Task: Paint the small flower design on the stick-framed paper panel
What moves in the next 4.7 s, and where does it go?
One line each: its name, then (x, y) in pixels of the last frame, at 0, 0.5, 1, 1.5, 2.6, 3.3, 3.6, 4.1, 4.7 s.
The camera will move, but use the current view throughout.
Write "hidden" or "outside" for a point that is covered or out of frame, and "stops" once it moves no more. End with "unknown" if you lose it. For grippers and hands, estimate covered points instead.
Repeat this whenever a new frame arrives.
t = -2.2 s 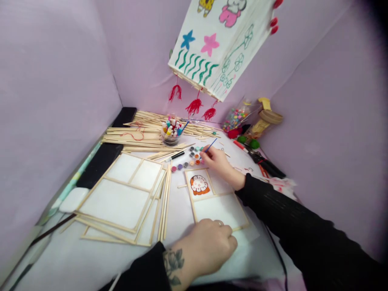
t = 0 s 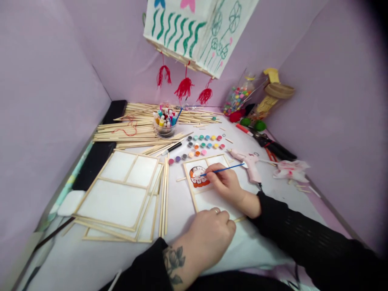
thin blue paintbrush: (222, 170) (221, 170) (221, 170) (219, 170) (219, 170) (219, 169) (223, 162) (216, 164) (215, 165)

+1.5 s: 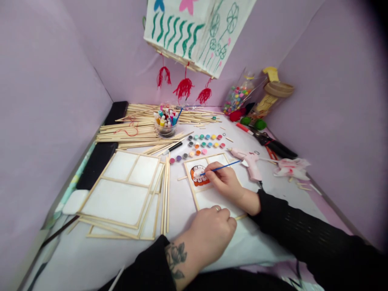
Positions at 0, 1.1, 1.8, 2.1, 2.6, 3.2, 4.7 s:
thin blue paintbrush: (219, 168) (219, 169) (220, 167) (223, 161) (216, 163) stops

